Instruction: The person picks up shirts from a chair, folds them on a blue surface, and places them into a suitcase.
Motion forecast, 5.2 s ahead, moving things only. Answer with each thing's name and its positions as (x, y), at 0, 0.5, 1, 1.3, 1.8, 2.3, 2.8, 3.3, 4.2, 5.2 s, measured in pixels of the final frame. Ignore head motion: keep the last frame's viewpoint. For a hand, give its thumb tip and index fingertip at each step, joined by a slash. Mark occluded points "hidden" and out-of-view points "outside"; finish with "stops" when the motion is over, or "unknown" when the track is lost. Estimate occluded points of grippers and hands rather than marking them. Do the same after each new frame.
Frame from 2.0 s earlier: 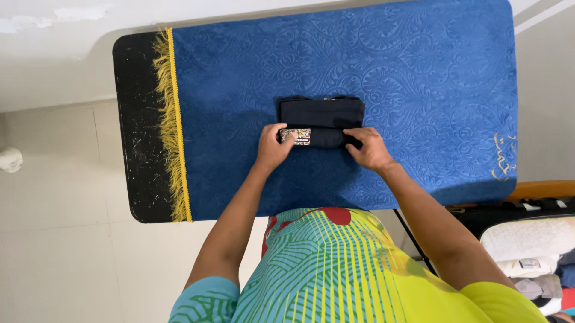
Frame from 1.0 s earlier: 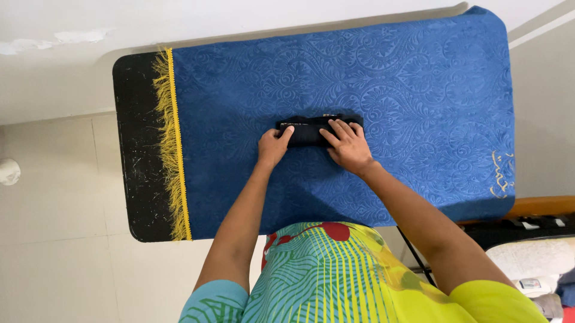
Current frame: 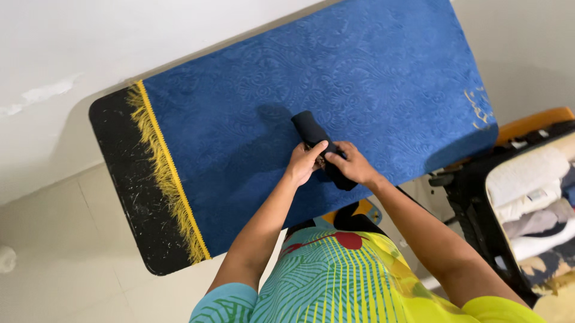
dark navy rolled shirt: (323, 151) (407, 180) (519, 221) (574, 235) outside outside outside outside outside outside
left hand: (324, 143)/(323, 142) (412, 156)/(408, 156) (545, 190)/(534, 186) outside outside outside outside outside outside outside
right hand: (329, 157)/(331, 144) (421, 178)/(407, 167) (522, 234)/(494, 225) (561, 260)/(541, 243) outside outside outside outside outside outside

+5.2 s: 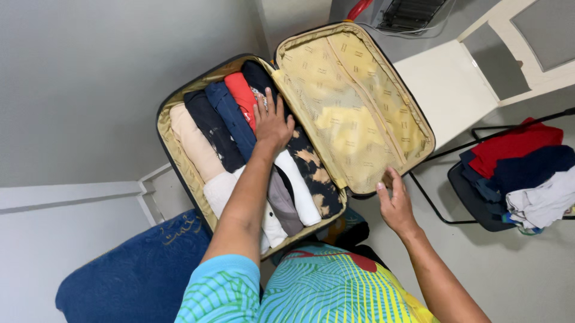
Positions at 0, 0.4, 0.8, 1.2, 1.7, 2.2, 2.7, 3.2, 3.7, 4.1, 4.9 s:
dark navy rolled shirt: (262, 88) (274, 111) (274, 111) (274, 111) (274, 111) (274, 111) (274, 111) (274, 111) (274, 111) (274, 111) hidden
white printed T-shirt: (543, 201) (543, 201) (543, 201) (543, 201) (550, 199) outside outside (512, 214) (438, 259) outside outside
left hand: (291, 116)/(278, 94) (337, 167)/(326, 147) (445, 203)/(449, 188) (505, 198)/(506, 192) (521, 178)/(518, 176) (524, 180)/(523, 170) outside (539, 201)/(530, 197) (405, 284)/(392, 269) outside outside
right hand: (380, 185)/(390, 167) (445, 222)/(448, 206) (491, 246)/(496, 236) (522, 242)/(525, 237) (519, 209)/(524, 217) (569, 201)/(566, 202) outside (524, 238)/(530, 227) (483, 246)/(470, 234) (419, 313)/(391, 294) outside

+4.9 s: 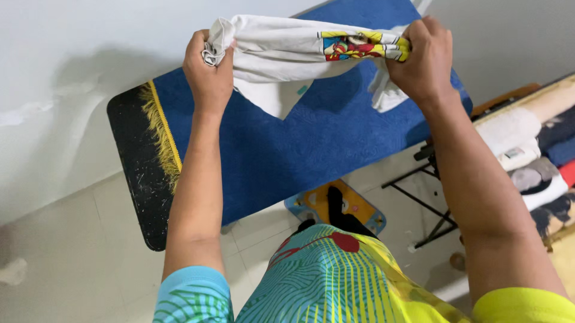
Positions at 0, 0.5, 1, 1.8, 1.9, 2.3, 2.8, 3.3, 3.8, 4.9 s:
white printed T-shirt: (301, 56) (330, 101) (340, 93) (341, 67) (339, 62) (342, 46) (379, 26) (304, 69) (289, 114) (287, 95)
left hand: (232, 43)/(219, 43) (276, 117)/(277, 125) (322, 124)/(318, 128) (291, 94)/(292, 87) (314, 85)/(316, 78) (300, 77)/(307, 59) (321, 73)/(326, 56) (281, 120)/(271, 110) (270, 151)/(265, 129) (224, 131)/(226, 125)
right hand: (387, 54)/(405, 51) (337, 136)/(339, 144) (331, 115)/(329, 121) (376, 60)/(384, 43) (342, 95)/(343, 57) (342, 53)/(335, 48) outside/(411, 1) (378, 40)/(384, 33) (323, 119)/(316, 101) (366, 88)/(356, 89)

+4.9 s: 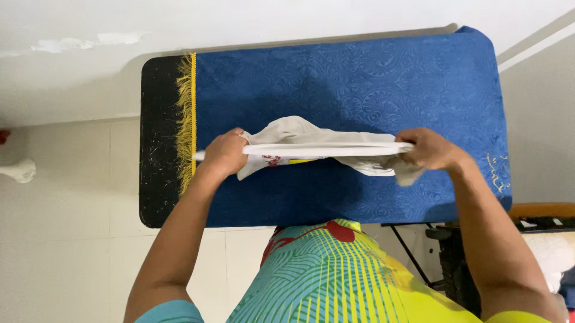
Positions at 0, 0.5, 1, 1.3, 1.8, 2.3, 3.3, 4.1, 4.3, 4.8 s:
white printed T-shirt: (319, 149) (339, 121) outside (340, 83) (331, 128) (337, 128) (333, 119) (333, 127) stops
left hand: (244, 150)/(249, 143) (233, 100)/(231, 95) unknown
right hand: (404, 159)/(394, 153) (475, 93)/(465, 85) (548, 28)/(553, 19) (472, 142)/(466, 131) (438, 202)/(427, 196) (449, 178)/(447, 176) (446, 156)/(445, 157) (440, 172)/(447, 170) (443, 167)/(452, 167) (345, 168)/(349, 149)

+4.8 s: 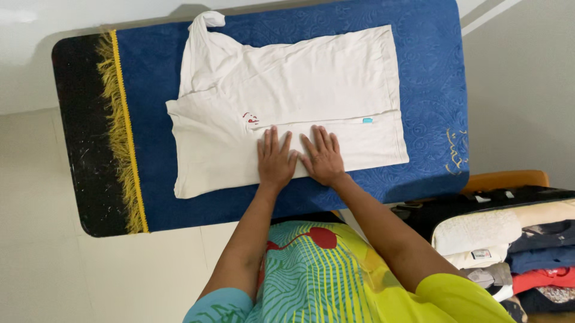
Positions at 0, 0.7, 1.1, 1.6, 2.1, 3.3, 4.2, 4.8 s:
white printed T-shirt: (289, 112) (289, 112) (292, 111) (294, 110) (291, 128) (295, 139) (293, 139) (290, 143)
left hand: (294, 152)/(287, 133) (213, 110)/(191, 92) (219, 45)/(224, 26) (180, 19)/(183, 16) (177, 118)/(180, 113) (229, 186)/(215, 178) (200, 191)/(190, 190) (193, 192)/(193, 192)
right hand: (302, 156)/(306, 134) (389, 95)/(406, 75) (365, 48)/(360, 26) (388, 51)/(394, 43) (404, 92)/(407, 89) (351, 160)/(349, 145) (253, 201)/(252, 185) (244, 207)/(243, 202)

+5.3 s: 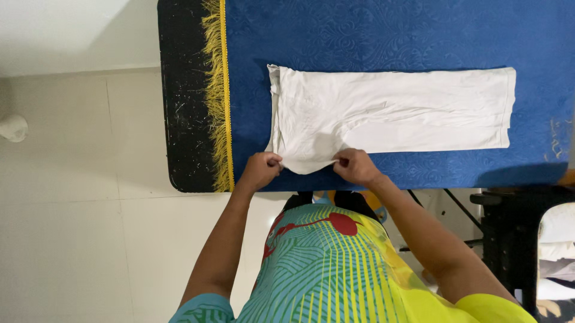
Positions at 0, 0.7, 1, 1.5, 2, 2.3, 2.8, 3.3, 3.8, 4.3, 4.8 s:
white printed T-shirt: (388, 112) (390, 113) (386, 115) (386, 115) (386, 115) (386, 115) (386, 115) (384, 115) (386, 103) (334, 109) (328, 112)
left hand: (281, 167)/(282, 159) (329, 140)/(326, 127) (339, 116)/(329, 99) (352, 95)/(342, 87) (375, 95)/(361, 73) (374, 94)/(360, 72) (332, 98)/(319, 78) (294, 115)/(275, 95) (306, 118)/(294, 97) (280, 126)/(275, 124) (311, 144)/(294, 135)
right hand: (337, 164)/(336, 158) (358, 137)/(362, 123) (409, 129)/(413, 113) (467, 102)/(473, 94) (413, 99)/(424, 75) (476, 90)/(495, 73) (491, 103)/(516, 90) (486, 111)/(515, 115) (487, 84)/(486, 78) (317, 110)/(316, 99) (299, 83)/(295, 80)

